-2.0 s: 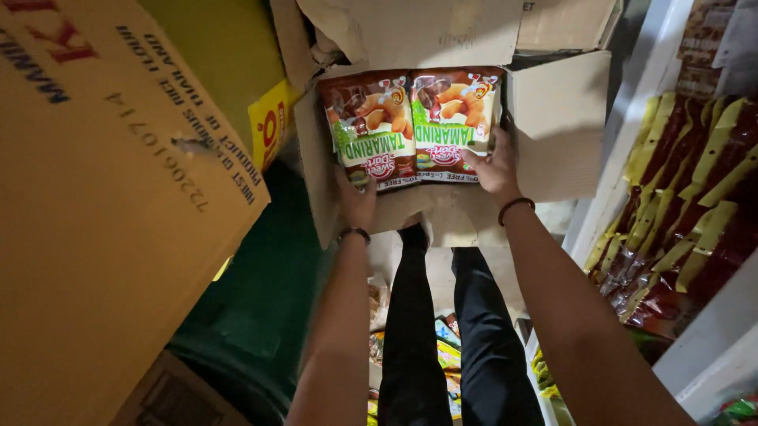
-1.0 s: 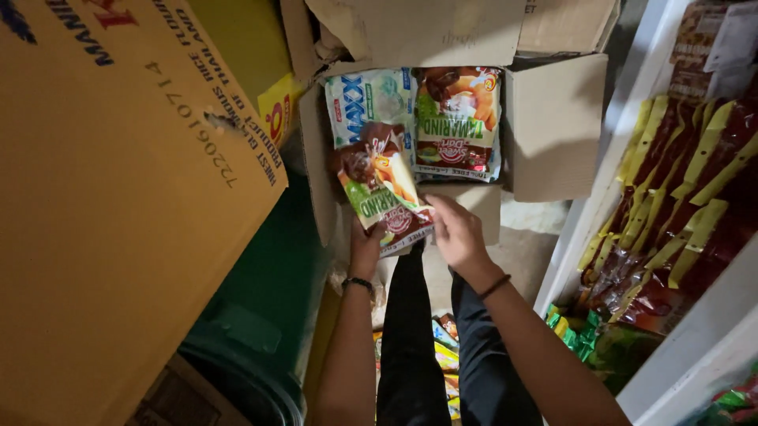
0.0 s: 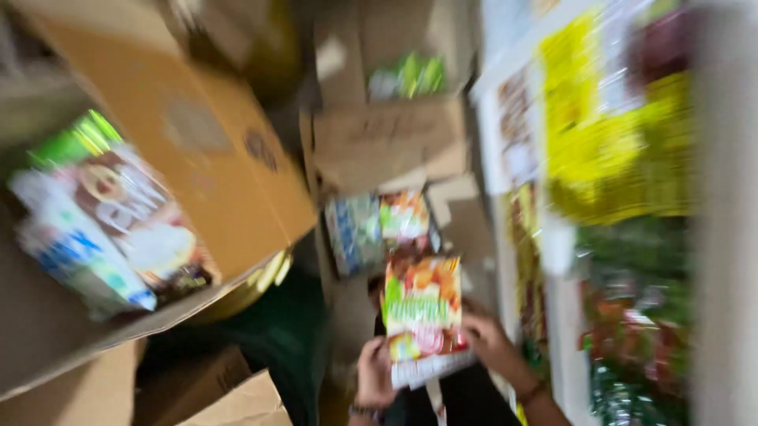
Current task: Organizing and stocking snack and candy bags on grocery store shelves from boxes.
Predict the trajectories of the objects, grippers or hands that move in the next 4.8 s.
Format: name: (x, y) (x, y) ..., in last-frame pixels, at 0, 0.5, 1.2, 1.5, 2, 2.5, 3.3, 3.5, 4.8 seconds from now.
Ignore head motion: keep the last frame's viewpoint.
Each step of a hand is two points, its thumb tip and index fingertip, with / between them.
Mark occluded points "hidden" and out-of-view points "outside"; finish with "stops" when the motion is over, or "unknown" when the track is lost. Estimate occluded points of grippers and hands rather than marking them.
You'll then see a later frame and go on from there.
stack of tamarind candy bags: (423, 314) (602, 399) outside outside outside outside outside outside hidden
left hand: (381, 340)/(404, 330) outside/(561, 370) outside outside outside outside outside outside unknown
right hand: (459, 329)/(454, 323) outside/(700, 396) outside outside outside outside outside outside unknown

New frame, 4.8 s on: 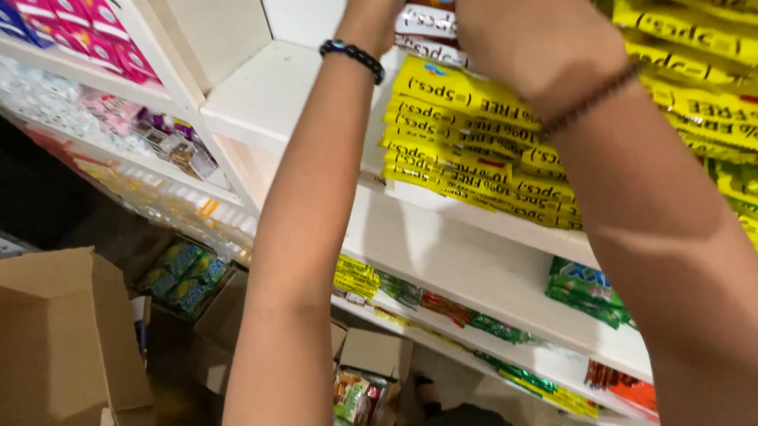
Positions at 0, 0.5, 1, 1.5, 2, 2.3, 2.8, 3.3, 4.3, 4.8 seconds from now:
tamarind candy bag: (353, 396) (353, 396) (353, 396) (353, 396) (353, 396) (356, 417) outside outside (290, 269) outside

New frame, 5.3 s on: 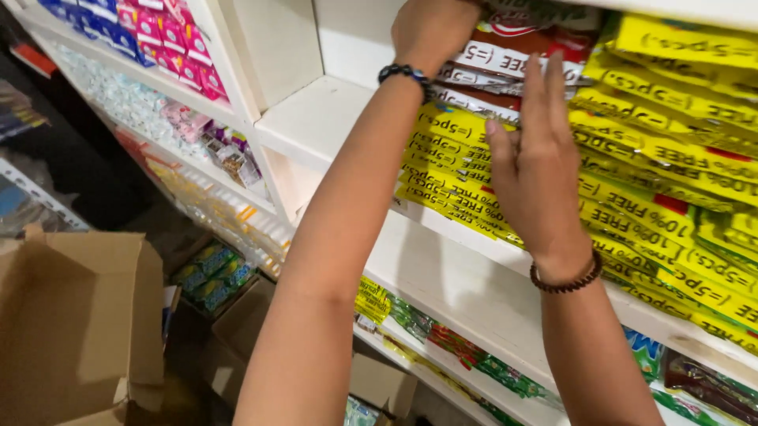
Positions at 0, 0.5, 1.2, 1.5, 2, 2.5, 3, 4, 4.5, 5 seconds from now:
left hand: outside/(468, 2) (299, 248)/(296, 246) outside outside outside outside outside outside outside outside
right hand: (492, 122)/(536, 55) (432, 307)/(430, 301) outside outside outside outside outside/(370, 410) outside outside outside

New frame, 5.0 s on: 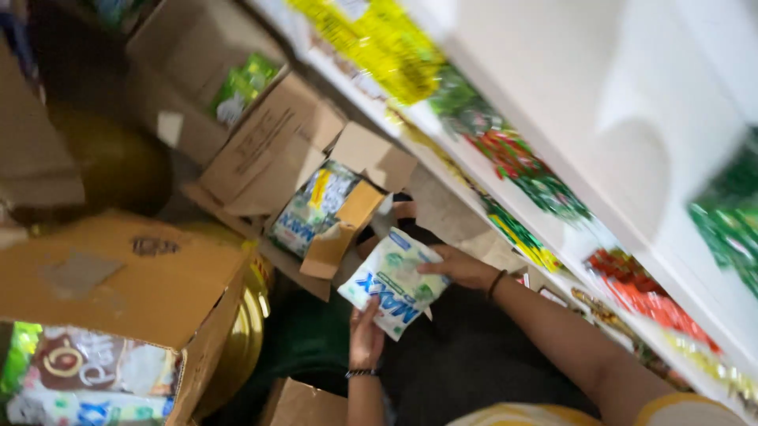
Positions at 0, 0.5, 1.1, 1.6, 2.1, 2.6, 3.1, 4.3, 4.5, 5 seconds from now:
white Maxx candy bag: (394, 282) (441, 257) (490, 267) (492, 245) (482, 247) (394, 228) (317, 228) stops
left hand: (375, 300)/(373, 287) (431, 312)/(426, 289) (523, 288)/(526, 268) (497, 246)/(495, 253) (495, 282)/(492, 280) (406, 289)/(398, 280) (379, 308)/(372, 301) (407, 417)/(404, 406) (405, 391)/(393, 390) (376, 366)/(379, 364)
right hand: (418, 271)/(407, 263) (491, 245)/(486, 226) (542, 321)/(526, 282) (596, 321)/(584, 291) (557, 303)/(542, 286) (465, 274)/(452, 253) (472, 239)/(465, 232) (474, 258)/(470, 250) (496, 252)/(495, 249) (472, 219)/(467, 213)

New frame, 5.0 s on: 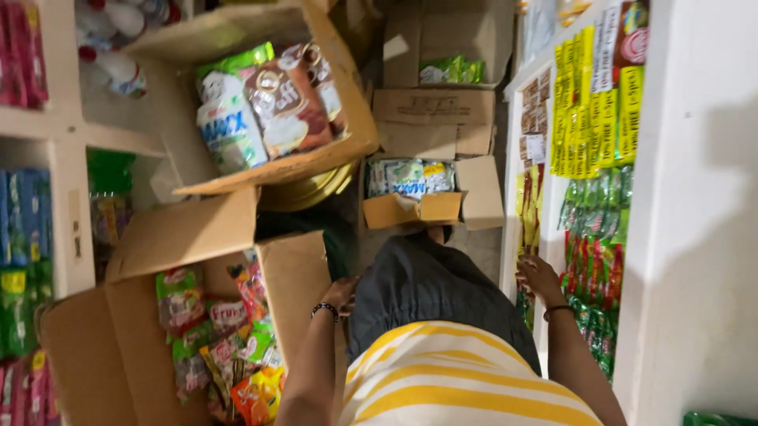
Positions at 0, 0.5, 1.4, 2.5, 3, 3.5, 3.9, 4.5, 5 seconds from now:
white Maxx candy bag: hidden hidden hidden (471, 108) (471, 108) (461, 117) (450, 141) (504, 193) (487, 188)
left hand: (360, 273)/(357, 280) (382, 213)/(380, 221) (457, 159)/(451, 153) (462, 153)/(458, 153) (464, 153)/(461, 154) (467, 153)/(464, 155) (467, 157)/(463, 157) (452, 156)/(451, 153) (395, 207)/(389, 206)
right hand: (519, 262)/(518, 258) (516, 280)/(513, 276) (470, 151)/(469, 149) (451, 137)/(453, 143) (468, 138)/(491, 123) (463, 128)/(472, 124) (467, 154)/(469, 139) (501, 199)/(515, 194) (487, 190)/(495, 185)

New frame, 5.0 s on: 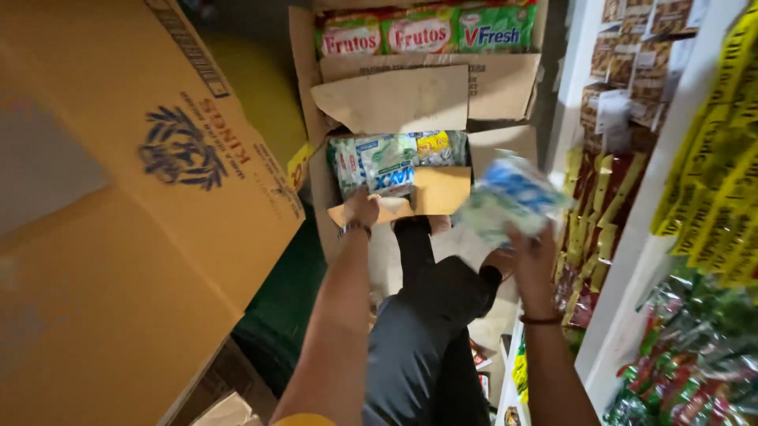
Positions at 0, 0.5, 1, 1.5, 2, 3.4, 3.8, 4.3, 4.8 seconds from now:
white Maxx candy bag: (512, 201) (387, 158) (398, 171) (398, 171) (398, 171) (398, 171) (398, 171) hidden hidden
bunch of tamarind candy bags: (464, 79) (464, 79) (464, 79) (464, 79) (464, 79) (444, 102) (457, 253) (269, 289) (277, 257)
cardboard box of Frutos and V Fresh candy: (424, 47) (419, 36) (412, 40) (415, 45) (420, 46) outside stops
left hand: (373, 199)/(366, 194) (410, 172)/(391, 152) (387, 107)/(384, 65) (384, 159)/(385, 143) (388, 172)/(393, 144) (405, 145)/(429, 110) (437, 280)/(456, 227) (297, 238)/(330, 197) (273, 205)/(306, 158)
right hand: (510, 227)/(526, 211) (469, 101)/(482, 63) (485, 107)/(486, 102) (421, 302)/(422, 287) (393, 318)/(409, 284) (437, 172)/(433, 160) (469, 289)/(473, 283) outside unknown

